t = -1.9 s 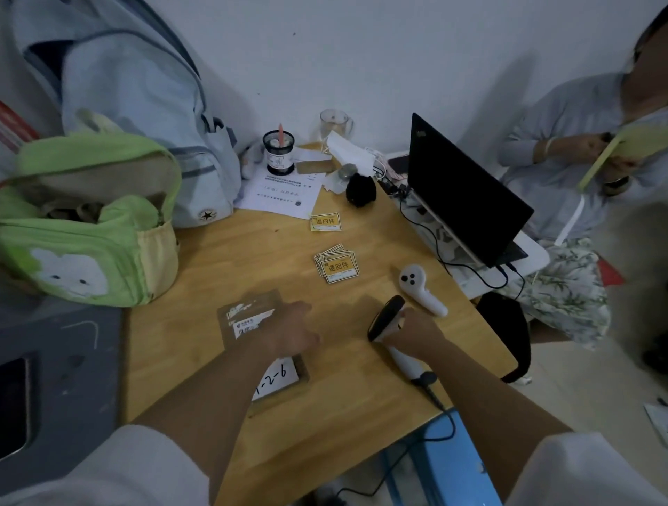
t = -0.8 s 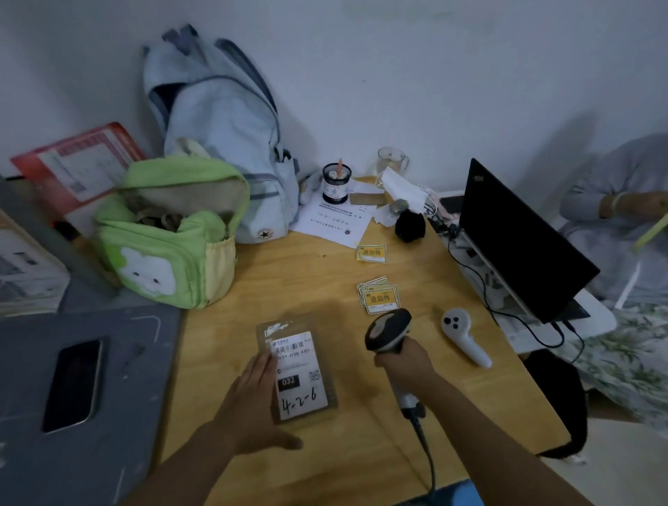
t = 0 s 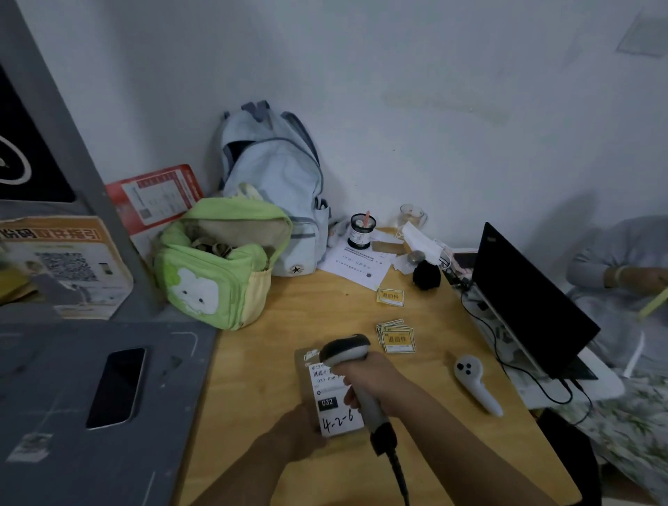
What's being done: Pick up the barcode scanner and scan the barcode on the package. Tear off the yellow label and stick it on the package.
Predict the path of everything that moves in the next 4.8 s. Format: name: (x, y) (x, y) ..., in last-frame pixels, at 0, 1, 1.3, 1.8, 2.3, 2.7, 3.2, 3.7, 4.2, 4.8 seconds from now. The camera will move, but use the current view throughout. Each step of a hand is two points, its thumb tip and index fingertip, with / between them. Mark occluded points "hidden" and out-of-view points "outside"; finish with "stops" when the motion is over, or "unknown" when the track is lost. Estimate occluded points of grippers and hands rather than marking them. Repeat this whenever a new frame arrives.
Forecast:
barcode scanner: (355, 373) (354, 379) (351, 377) (358, 368) (406, 373) (435, 404) (424, 414) (422, 414) (422, 399) (422, 399)
left hand: (328, 437)/(315, 403) (320, 431)/(312, 402) (321, 429)/(310, 405) (318, 432)/(309, 410) (321, 433)/(299, 412) (321, 431)/(303, 421) (314, 435)/(298, 418) (309, 437)/(296, 411) (315, 370)/(312, 366) (343, 349)/(338, 336)
right hand: (334, 370)/(340, 377) (336, 374)/(344, 382) (332, 371)/(340, 381) (345, 373)/(344, 369) (383, 384)/(397, 377) (416, 419)/(426, 418) (412, 431)/(424, 422) (405, 429)/(417, 408) (416, 333)/(422, 338) (395, 342)/(401, 340)

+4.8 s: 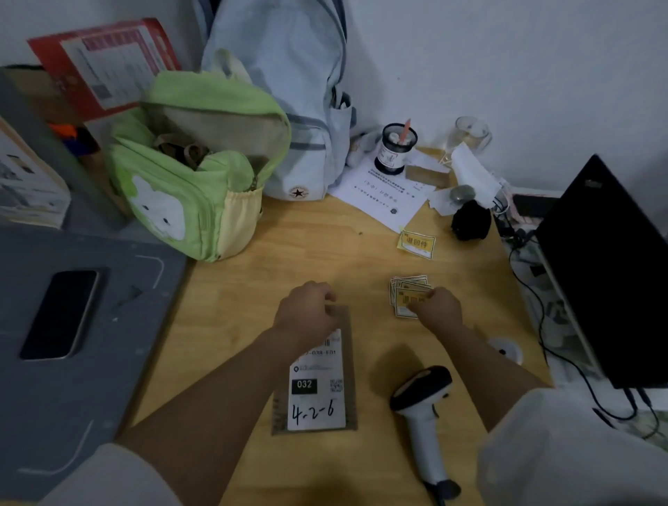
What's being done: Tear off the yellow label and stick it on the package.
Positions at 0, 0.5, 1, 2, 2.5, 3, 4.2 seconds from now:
yellow printed label: (413, 302) (411, 306) (386, 287) (332, 219) (313, 170) (301, 174) (347, 231)
left hand: (336, 314)/(334, 294) (342, 323)/(335, 301) (376, 292)/(366, 251) (283, 196)/(279, 200) (270, 141)/(271, 149) (297, 130)/(315, 155) (334, 187)/(340, 196)
right hand: (410, 306)/(419, 304) (403, 315)/(435, 301) (392, 287)/(390, 285) (342, 207)/(330, 206) (321, 158)/(330, 147) (307, 139)/(312, 177) (351, 193)/(336, 198)

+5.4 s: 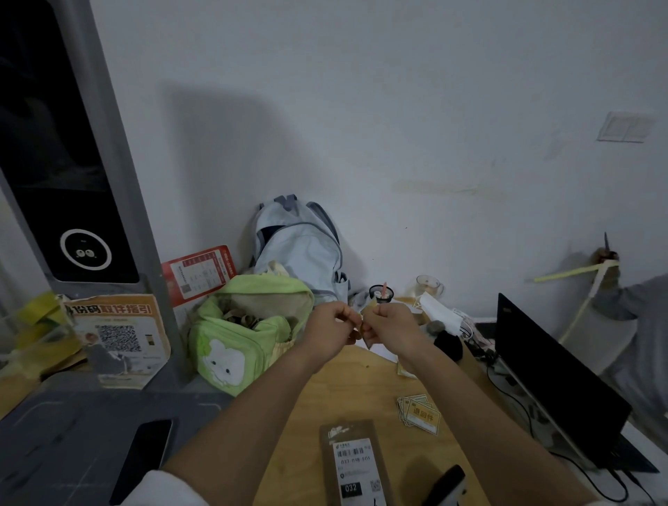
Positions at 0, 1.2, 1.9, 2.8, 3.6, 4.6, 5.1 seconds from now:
yellow printed label: (364, 321) (373, 326) (359, 312) (338, 309) (336, 345) (349, 391) (352, 420)
pale yellow backing paper: hidden hidden (364, 325) (391, 349) (374, 388) stops
left hand: (346, 323)/(359, 325) (355, 321)/(348, 325) (354, 316)/(340, 314) (328, 318)/(319, 309) (327, 348)/(321, 344) (336, 386)/(334, 387) (337, 415)/(335, 418)
right hand: (368, 321)/(364, 330) (375, 313)/(361, 311) (368, 323)/(370, 322) (408, 358)/(409, 356) (388, 396)/(389, 396) (361, 392)/(363, 391) (365, 414)/(367, 418)

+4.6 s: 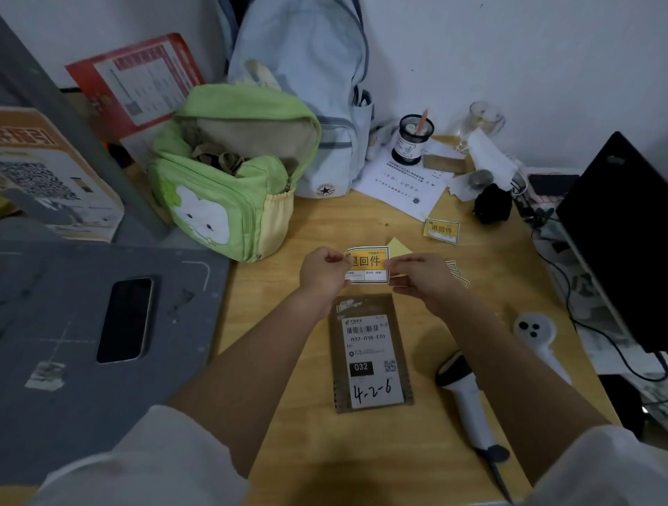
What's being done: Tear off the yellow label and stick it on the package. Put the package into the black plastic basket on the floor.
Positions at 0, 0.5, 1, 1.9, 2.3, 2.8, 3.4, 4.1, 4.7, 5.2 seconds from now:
cardboard package: (369, 353) (369, 353) (369, 353) (369, 353) (369, 353) (369, 353) (369, 353) (378, 379) (387, 405) outside
yellow printed label: (366, 264) (367, 298) (364, 301) (363, 304) (364, 305) (366, 305) (362, 307) (367, 328) (393, 332) (427, 365)
left hand: (348, 257)/(347, 259) (348, 291)/(346, 296) (347, 302)/(345, 298) (347, 307)/(343, 303) (340, 307)/(341, 306) (344, 302)/(346, 293) (346, 305)/(346, 292) (350, 321)/(345, 343) (375, 338)/(378, 366) (390, 366)/(393, 405)
right hand: (382, 266)/(385, 266) (385, 293)/(387, 297) (376, 297)/(380, 305) (377, 301)/(384, 309) (375, 301)/(387, 312) (376, 301)/(386, 301) (378, 301)/(372, 294) (387, 322)/(389, 319) (417, 337)/(422, 327) (445, 420)/(458, 384)

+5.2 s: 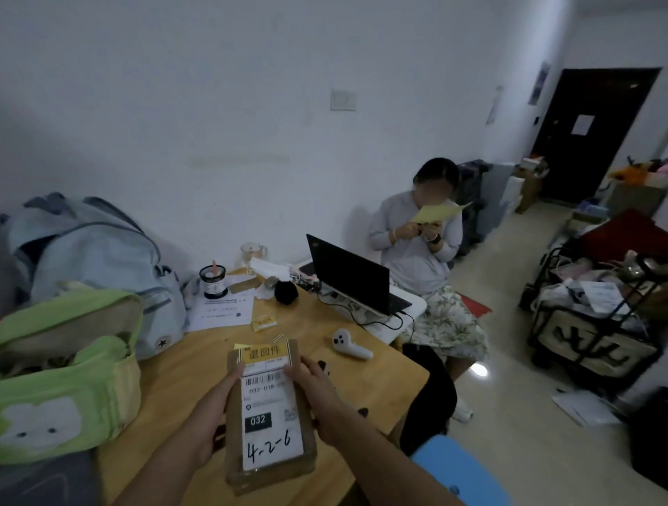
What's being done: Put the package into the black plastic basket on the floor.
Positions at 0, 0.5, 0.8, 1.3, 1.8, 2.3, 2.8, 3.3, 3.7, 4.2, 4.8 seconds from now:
cardboard package: (268, 415) (410, 400) (607, 464) outside outside outside outside outside outside outside outside
yellow printed label: (264, 357) (414, 340) (625, 393) outside outside outside outside outside outside outside outside
left hand: (246, 365)/(263, 392) (397, 346)/(401, 373) (603, 395)/(604, 427) outside outside outside outside outside outside outside outside
right hand: (283, 371)/(288, 362) (428, 375)/(428, 358) (657, 440)/(636, 426) outside outside outside outside outside outside outside outside

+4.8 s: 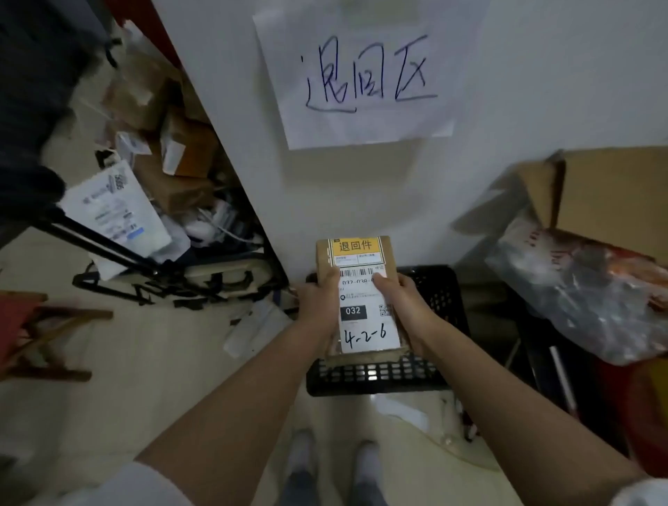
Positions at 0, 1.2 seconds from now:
cardboard package: (362, 299) (343, 340)
yellow printed label: (356, 250) (342, 321)
left hand: (334, 265)/(333, 283) (340, 349)/(336, 339)
right hand: (375, 278)/(377, 279) (342, 348)/(347, 338)

